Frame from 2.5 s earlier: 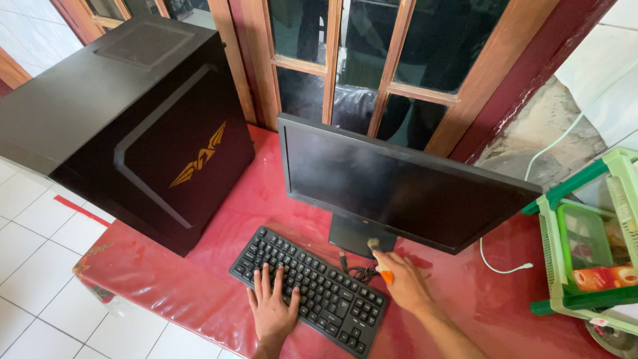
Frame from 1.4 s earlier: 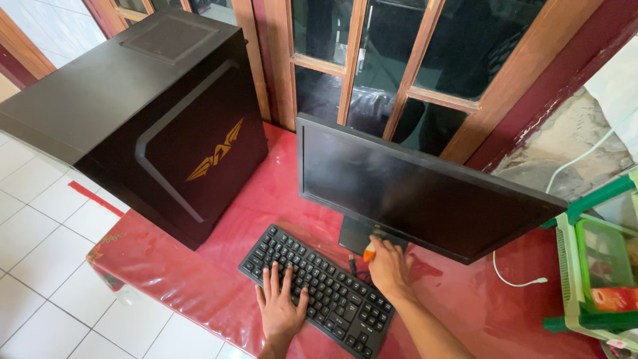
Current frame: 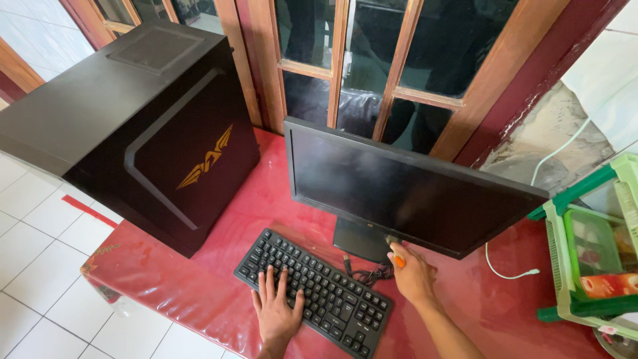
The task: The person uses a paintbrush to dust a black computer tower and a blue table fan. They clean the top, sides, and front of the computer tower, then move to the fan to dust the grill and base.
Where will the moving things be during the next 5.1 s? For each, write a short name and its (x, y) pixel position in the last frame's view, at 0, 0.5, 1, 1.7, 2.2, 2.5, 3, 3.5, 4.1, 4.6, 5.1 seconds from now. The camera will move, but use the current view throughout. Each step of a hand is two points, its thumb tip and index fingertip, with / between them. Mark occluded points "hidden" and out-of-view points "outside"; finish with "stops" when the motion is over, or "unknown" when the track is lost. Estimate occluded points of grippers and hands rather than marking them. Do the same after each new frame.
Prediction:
paintbrush with orange-tipped wooden handle: (395, 253) (401, 257) (388, 248) (277, 150) (184, 64) (146, 57) (157, 38) (177, 16) (199, 14) (213, 28) (245, 29)
left hand: (301, 292)/(282, 269) (299, 290)/(283, 268) (278, 265)/(260, 246) (53, 109)/(26, 98) (52, 107)/(72, 114) (53, 106)/(74, 113) (59, 103)/(71, 105) (67, 110)/(76, 117) stops
right hand: (390, 252)/(392, 242) (405, 257)/(395, 250) (385, 247)/(381, 245) (263, 151)/(253, 147) (165, 69)/(169, 63) (129, 67)/(131, 70) (144, 50)/(148, 53) (168, 24)/(173, 27) (192, 25)/(193, 29) (208, 43)/(208, 50) (233, 42)/(234, 43)

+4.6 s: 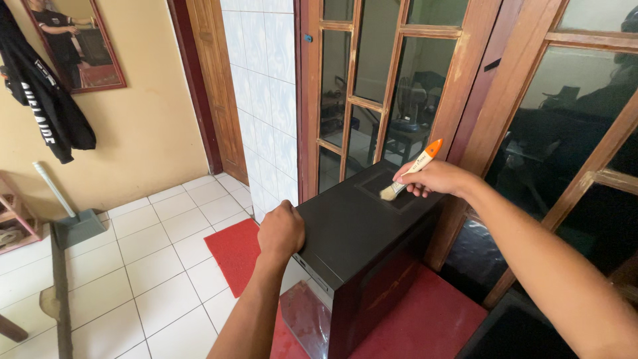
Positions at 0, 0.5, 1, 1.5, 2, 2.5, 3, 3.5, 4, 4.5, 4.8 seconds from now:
paintbrush with orange-tipped wooden handle: (413, 170) (444, 178) (466, 194) (458, 232) (461, 232) (432, 284) (423, 297) (380, 337) outside outside outside
left hand: (292, 207)/(291, 214) (292, 208)/(291, 216) (293, 208)/(292, 216) (292, 207)/(291, 213) (291, 206)/(290, 213) (294, 207)/(293, 213) (299, 220)/(289, 210) (310, 278)/(307, 252) (334, 301)/(305, 256) (330, 298)/(302, 257) (327, 294)/(299, 254)
right hand: (404, 180)/(399, 184) (430, 186)/(426, 185) (450, 198)/(443, 194) (437, 232)/(432, 227) (444, 225)/(442, 215) (406, 280)/(403, 263) (401, 287)/(401, 271) (359, 327)/(358, 310) (352, 354)/(351, 343) outside/(353, 350) (351, 358)/(350, 350)

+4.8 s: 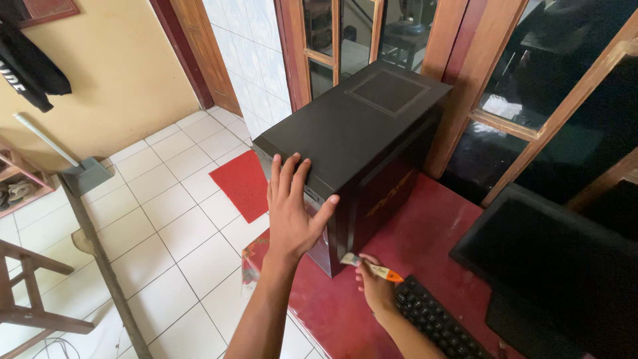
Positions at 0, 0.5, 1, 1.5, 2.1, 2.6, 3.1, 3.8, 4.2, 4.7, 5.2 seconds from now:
paintbrush with orange-tipped wooden handle: (372, 267) (364, 272) (406, 238) (407, 235) (442, 190) (439, 181) (462, 158) (473, 137) (473, 137) (434, 203) (437, 196)
right hand: (360, 261)/(358, 255) (354, 271)/(352, 265) (397, 229)/(395, 226) (392, 226)/(388, 225) (427, 181)/(417, 175) (422, 173)/(420, 162) (444, 149)/(438, 142) (455, 128)/(453, 127) (458, 129)/(453, 129) (424, 195)/(420, 199) (427, 188)/(424, 191)

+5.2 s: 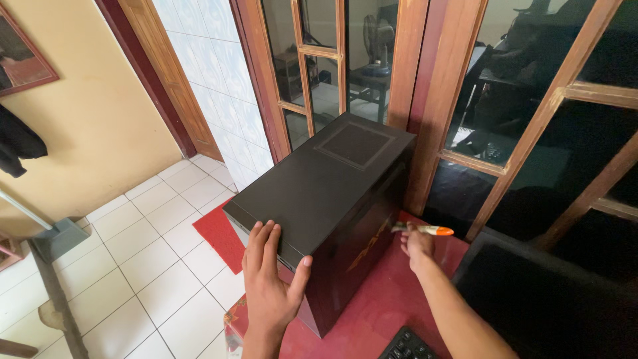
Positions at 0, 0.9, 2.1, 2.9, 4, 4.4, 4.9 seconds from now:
paintbrush with orange-tipped wooden handle: (421, 229) (407, 257) (408, 255) (411, 245) (325, 304) (237, 277) (265, 261)
left hand: (309, 256)/(277, 227) (306, 255)/(273, 227) (309, 254)/(276, 224) (291, 251)/(278, 224) (285, 337)/(300, 281) (250, 277)/(251, 264) (281, 252)/(278, 245)
right hand: (410, 222)/(407, 225) (396, 253)/(393, 253) (395, 248)/(390, 239) (392, 236)/(386, 223) (306, 329)/(313, 320) (304, 284)/(288, 258) (291, 146)/(289, 139)

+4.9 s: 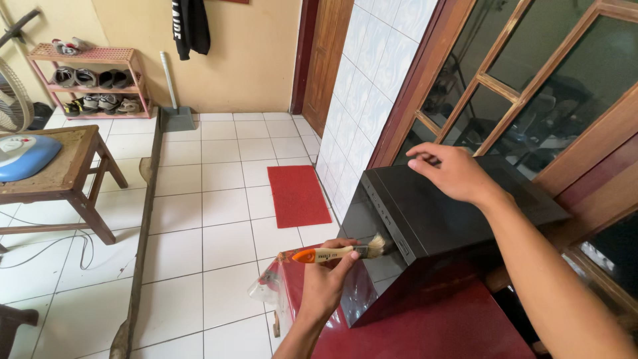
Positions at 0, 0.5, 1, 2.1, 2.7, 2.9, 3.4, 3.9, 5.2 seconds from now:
paintbrush with orange-tipped wooden handle: (337, 253) (354, 240) (361, 246) (340, 239) (329, 225) (346, 252) (348, 214) (325, 187) (324, 192)
left hand: (357, 254)/(354, 245) (378, 243)/(380, 230) (381, 254)/(386, 246) (355, 244)/(358, 242) (343, 228)/(346, 223) (361, 260)/(363, 255) (358, 215)/(363, 209) (340, 181)/(343, 175) (335, 185)/(338, 183)
right hand: (412, 165)/(411, 157) (390, 154)/(392, 156) (390, 157)/(390, 159) (388, 155)/(389, 158) stops

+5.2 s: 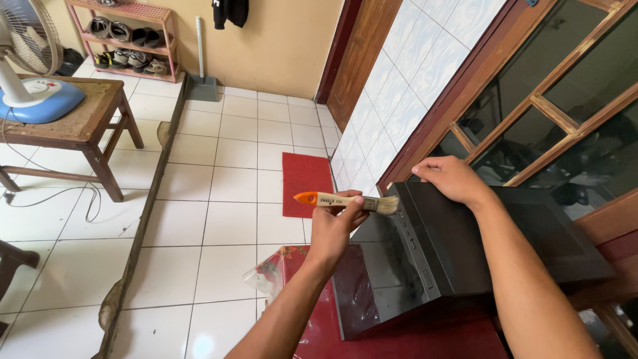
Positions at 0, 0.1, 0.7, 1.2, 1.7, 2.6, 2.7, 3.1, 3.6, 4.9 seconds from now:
paintbrush with orange-tipped wooden handle: (345, 201) (340, 201) (365, 208) (375, 212) (355, 194) (334, 230) (320, 252) (332, 235) (319, 264) (316, 297)
left hand: (359, 197)/(362, 194) (355, 195)/(358, 193) (378, 218)/(381, 205) (387, 224)/(391, 204) (371, 201)/(374, 189) (343, 227)/(349, 226) (331, 243)/(335, 246) (339, 232)/(345, 231) (322, 259)/(325, 261) (326, 290)/(328, 286)

